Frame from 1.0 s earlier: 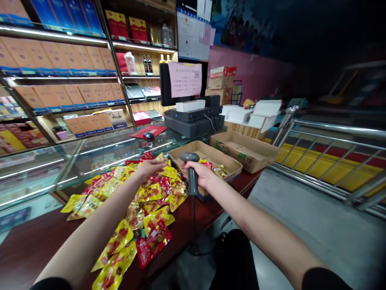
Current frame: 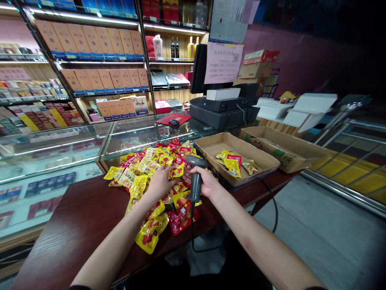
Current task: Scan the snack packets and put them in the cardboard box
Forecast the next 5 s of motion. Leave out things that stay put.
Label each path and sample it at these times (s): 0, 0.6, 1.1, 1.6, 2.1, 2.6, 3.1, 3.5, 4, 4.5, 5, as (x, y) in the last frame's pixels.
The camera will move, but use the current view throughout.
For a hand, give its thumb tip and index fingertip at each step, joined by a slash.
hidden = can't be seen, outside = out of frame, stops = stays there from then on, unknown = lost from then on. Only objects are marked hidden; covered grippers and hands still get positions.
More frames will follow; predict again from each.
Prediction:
gray handheld barcode scanner: (196, 173) (195, 168) (191, 183) (188, 198) (190, 198) (190, 197) (214, 159) (235, 136) (189, 152) (184, 179) (185, 180)
yellow snack packet: (176, 172) (177, 164) (172, 160) (175, 158) (174, 158) (173, 158) (192, 157) (217, 155) stops
left hand: (177, 181)/(175, 167) (181, 171)/(178, 173) (176, 161)/(170, 161) (177, 158)/(169, 158) (177, 158)/(170, 159) (176, 159)/(170, 159) (198, 154)/(195, 155) (215, 134)/(209, 135) (170, 145)/(168, 145) (159, 182)/(161, 175) (163, 184)/(162, 172)
right hand: (191, 172)/(190, 167) (189, 169)/(187, 162) (181, 187)/(180, 181) (176, 201)/(178, 201) (178, 199)/(180, 198) (179, 198)/(179, 197) (207, 157)/(203, 154) (229, 134)/(227, 132) (183, 151)/(180, 149) (178, 179)/(177, 175) (178, 179)/(176, 174)

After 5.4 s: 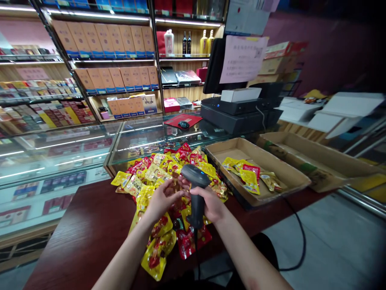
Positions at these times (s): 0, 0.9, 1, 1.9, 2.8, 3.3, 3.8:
gray handheld barcode scanner: (197, 189) (204, 207) (204, 208) (194, 192) (192, 193) (199, 181) (257, 155)
gold foil snack packet: (179, 184) (180, 169) (180, 169) (179, 162) (177, 162) (178, 164) (235, 156)
left hand: (184, 192)/(180, 181) (183, 172)/(177, 174) (183, 172)/(177, 174) (183, 165)/(176, 167) (180, 164)/(175, 165) (181, 164)/(176, 166) (237, 151)/(232, 150)
right hand: (190, 190)/(185, 183) (193, 209)/(194, 212) (192, 209)/(195, 214) (184, 193)/(187, 196) (184, 194)/(185, 196) (190, 183)/(188, 178) (247, 153)/(245, 151)

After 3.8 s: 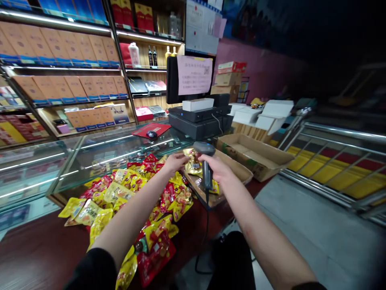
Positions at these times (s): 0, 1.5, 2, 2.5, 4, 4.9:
gray handheld barcode scanner: (206, 160) (130, 187) (149, 185) (161, 185) (155, 213) (163, 196)
gold foil snack packet: (192, 162) (203, 175) stops
pale yellow snack packet: hidden (118, 182) (138, 186) (150, 186) (142, 177) (149, 179)
left hand: (192, 158)/(189, 156) (120, 185)/(119, 178) (136, 184)/(137, 181) (147, 191)/(147, 182) (140, 176)/(139, 174) (147, 176)/(146, 175)
right hand: (197, 159)/(196, 157) (122, 191)/(118, 187) (142, 188)/(139, 183) (154, 188)/(150, 184) (145, 218)/(148, 224) (154, 199)/(152, 193)

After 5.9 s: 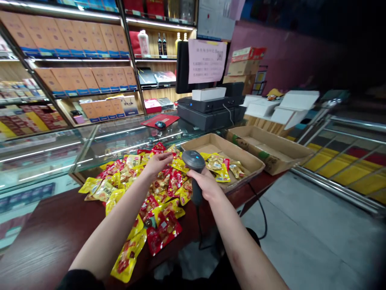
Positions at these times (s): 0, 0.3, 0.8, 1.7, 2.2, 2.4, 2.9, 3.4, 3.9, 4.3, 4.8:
gray handheld barcode scanner: (195, 170) (170, 182) (188, 184) (175, 179) (175, 176) (175, 176) (178, 171) (174, 183) (169, 195) (168, 194) (180, 183)
small red snack packet: hidden hidden (172, 177) (166, 172) (163, 180) (162, 179) (160, 174) (164, 164) (162, 158) (162, 158) (163, 162)
left hand: (176, 158)/(174, 154) (147, 173)/(148, 168) (170, 183)/(171, 175) (160, 175)/(162, 165) unknown
right hand: (186, 172)/(185, 168) (162, 184)/(162, 180) (181, 182)/(181, 179) (167, 177)/(167, 173) (161, 177)/(166, 170) (163, 177)/(166, 171) (166, 172)/(170, 169) unknown

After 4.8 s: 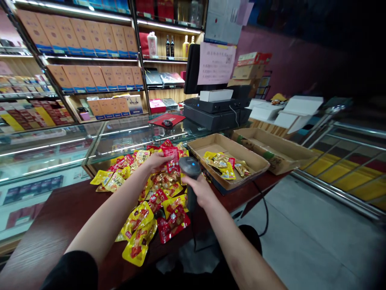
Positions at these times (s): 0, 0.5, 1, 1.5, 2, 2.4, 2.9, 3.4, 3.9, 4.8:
gray handheld barcode scanner: (191, 176) (227, 158) (254, 145) (211, 183) (201, 212) (202, 213) (193, 197) (189, 184) (192, 192) (183, 189)
small red snack packet: (171, 158) (195, 159) (224, 153) stops
red snack packet: (173, 225) (173, 225) (173, 225) (173, 225) (176, 218) (175, 220) (165, 191) (172, 178) (173, 162) (172, 157)
left hand: (176, 157)/(173, 158) (199, 157)/(197, 156) (211, 142)/(210, 142) (173, 180)/(174, 174) (176, 233)/(177, 216) (177, 240)/(172, 225) (164, 198)/(167, 198) (176, 188)/(171, 186) (178, 167)/(173, 164) (175, 162)/(172, 159)
right hand: (181, 177)/(181, 172) (221, 153)/(219, 152) (248, 142)/(246, 141) (206, 183)/(201, 179) (194, 213)/(191, 207) (195, 212)/(193, 207) (188, 199)/(183, 191) (182, 186)/(180, 181) (181, 194)/(183, 192) (175, 193)/(177, 196)

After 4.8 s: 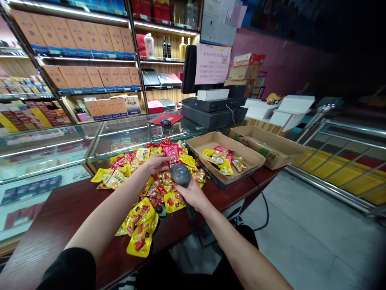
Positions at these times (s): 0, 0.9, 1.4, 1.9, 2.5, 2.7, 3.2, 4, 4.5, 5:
gray handheld barcode scanner: (183, 183) (181, 185) (183, 182) (205, 148) (233, 139) (241, 136) (201, 175) (197, 200) (187, 187) (187, 178)
red snack packet: (172, 155) (168, 152) (167, 153) (187, 150) (220, 143) (214, 147) stops
yellow snack packet with red picture: (174, 201) (174, 201) (174, 201) (174, 201) (174, 201) (174, 201) (174, 201) (175, 196) (167, 183) (170, 182)
left hand: (175, 158)/(171, 156) (170, 152)/(167, 152) (171, 154)/(167, 154) (190, 145)/(185, 146) (224, 134)/(220, 133) (214, 134)/(209, 134) (178, 173)/(177, 168) (179, 207)/(180, 196) (168, 181)/(163, 176) (173, 188)/(167, 184)
right hand: (175, 187)/(177, 190) (172, 191)/(177, 195) (175, 185)/(175, 185) (200, 147)/(198, 145) unknown

